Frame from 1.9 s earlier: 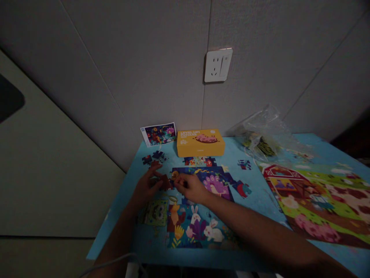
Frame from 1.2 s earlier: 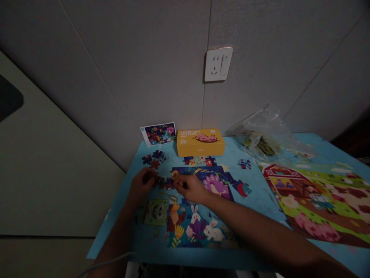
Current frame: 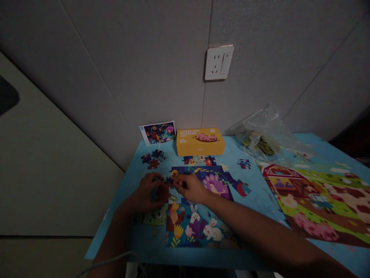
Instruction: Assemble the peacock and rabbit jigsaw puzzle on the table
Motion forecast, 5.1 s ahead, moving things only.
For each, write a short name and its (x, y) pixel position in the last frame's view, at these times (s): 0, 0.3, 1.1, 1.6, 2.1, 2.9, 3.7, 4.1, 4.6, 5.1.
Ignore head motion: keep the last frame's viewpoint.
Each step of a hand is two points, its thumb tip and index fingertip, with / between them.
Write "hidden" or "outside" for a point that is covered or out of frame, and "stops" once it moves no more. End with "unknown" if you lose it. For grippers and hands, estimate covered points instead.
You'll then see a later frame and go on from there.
brown jigsaw piece: (163, 193) (162, 194) (163, 192) (163, 191) (163, 192) (164, 193) (175, 187) (177, 189) (176, 187) (174, 189)
brown bear face jigsaw piece: (153, 164) (153, 164) (153, 164) (153, 164) (153, 164) (153, 164) (153, 164) (153, 164) (160, 170) (165, 178)
left hand: (162, 204)/(166, 189) (164, 201)/(164, 186) (165, 196)/(162, 189) (168, 203)/(166, 183) (170, 203)/(168, 189) (157, 186)/(160, 185) (159, 185)/(163, 184) (145, 164)/(148, 162) (167, 170)/(169, 167) (171, 176)/(169, 185)
right hand: (177, 187)/(175, 189) (177, 187)/(175, 189) (177, 187)/(175, 189) (177, 188)/(175, 189) (177, 187)/(175, 189) (170, 199)/(173, 196) (184, 191)/(183, 193) (186, 191)/(187, 193) (181, 184)/(185, 186) (180, 185)/(178, 183)

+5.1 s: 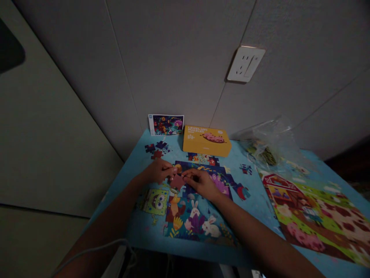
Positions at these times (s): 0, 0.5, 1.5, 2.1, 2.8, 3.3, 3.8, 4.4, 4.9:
brown jigsaw piece: (177, 182) (175, 187) (190, 175) (191, 176) (216, 170) (211, 171) stops
brown bear face jigsaw piece: (168, 170) (158, 158) (156, 154) (156, 155) (155, 155) (156, 157) (183, 174) (180, 187) (162, 187)
left hand: (176, 169)/(172, 178) (163, 151)/(164, 160) (160, 158)/(156, 152) (159, 157)/(159, 153) (158, 158)/(150, 152) (159, 161)/(152, 158) (181, 174)/(174, 176) (177, 184)/(171, 188) (163, 182)/(152, 186)
right hand: (184, 179)/(181, 177) (181, 184)/(177, 180) (195, 169)/(189, 168) (193, 169)/(190, 166) (217, 169)/(215, 166) (211, 170)/(209, 170) (190, 171)/(189, 174) (185, 180)/(186, 186) (185, 179)/(187, 185)

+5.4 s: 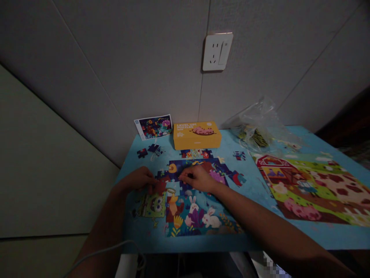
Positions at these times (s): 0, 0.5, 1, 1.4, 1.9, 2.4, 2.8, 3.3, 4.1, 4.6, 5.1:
brown jigsaw piece: (206, 166) (206, 166) (206, 166) (206, 166) (206, 166) (206, 166) (206, 166) (206, 166) hidden hidden (227, 170)
brown bear face jigsaw piece: (160, 187) (162, 186) (161, 187) (162, 187) (161, 188) (162, 188) (161, 188) (168, 202) stops
navy and red jigsaw piece: (142, 153) (142, 153) (142, 153) (142, 153) (142, 153) (142, 153) (142, 153) hidden hidden (164, 159) (164, 161)
dark blue jigsaw piece: (154, 149) (154, 149) (154, 149) (154, 149) (154, 149) (154, 149) (154, 149) (155, 148) (160, 150) (168, 155) (168, 156)
partly assembled peacock and rabbit puzzle: (199, 195) (199, 195) (199, 195) (199, 195) (199, 195) (199, 195) (199, 195) (198, 194) (202, 197) (208, 205) (208, 207)
left hand: (160, 182)/(152, 191) (164, 184)/(153, 195) (167, 184)/(154, 197) (167, 181)/(151, 194) (166, 181)/(151, 193) (165, 181)/(151, 194) (166, 182)/(150, 193) (158, 152)/(152, 143) (162, 156)/(164, 148) (166, 160)/(169, 155) (168, 161)/(173, 159)
right hand: (180, 178)/(184, 184) (180, 178)/(184, 184) (179, 178)/(185, 184) (179, 178)/(184, 184) (180, 177)/(185, 183) (180, 177)/(185, 183) (180, 176)/(185, 183) (178, 182)/(176, 168) (185, 184)/(185, 166) (214, 178)/(217, 165) (228, 170)/(236, 162)

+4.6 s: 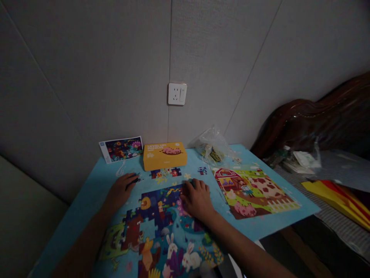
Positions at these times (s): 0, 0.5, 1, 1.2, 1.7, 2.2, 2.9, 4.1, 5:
dark multicolored jigsaw piece: (155, 175) (155, 175) (155, 173) (155, 175) (146, 211) (143, 223) (144, 225) stops
navy and red jigsaw piece: (132, 182) (132, 185) (131, 183) (131, 183) (129, 181) (124, 184) stops
left hand: (134, 183)/(138, 178) (136, 184)/(142, 181) (131, 183)/(138, 182) (131, 183)/(138, 181) (133, 184)/(138, 181) (144, 214)/(153, 195) (144, 216)/(153, 195) (145, 224)/(153, 195) unknown
right hand: (182, 196)/(184, 182) (194, 185)/(200, 177) (153, 180)/(153, 173) (154, 180)/(156, 172) (150, 211)/(153, 214) (148, 227)/(153, 226) (145, 226)/(155, 225) (151, 223)/(148, 225) (151, 223)/(149, 225)

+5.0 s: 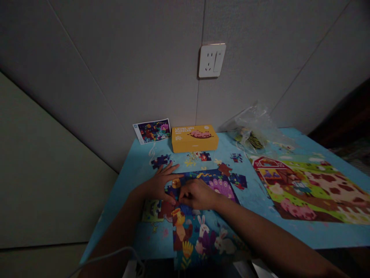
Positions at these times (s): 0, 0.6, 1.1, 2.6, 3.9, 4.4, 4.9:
right hand: (182, 201)/(180, 202) (183, 201)/(180, 202) (177, 214)/(178, 198) (179, 219)/(175, 204) (180, 216)/(180, 197) (179, 216)/(177, 202) (171, 234)/(170, 219)

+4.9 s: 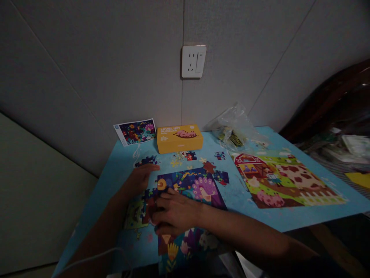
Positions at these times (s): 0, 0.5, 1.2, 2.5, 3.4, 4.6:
brown jigsaw piece: (209, 167) (209, 167) (210, 164) (159, 212) (159, 219) (158, 218)
left hand: (150, 172)/(160, 170) (134, 170)/(143, 161) (146, 166)/(146, 162) (154, 212)/(142, 215) (156, 214)/(143, 214) (159, 208)/(147, 215)
right hand: (155, 239)/(155, 223) (160, 223)/(160, 212) (206, 162)/(211, 159) (171, 199)/(171, 198) (171, 214)/(167, 216) (166, 217)/(164, 216)

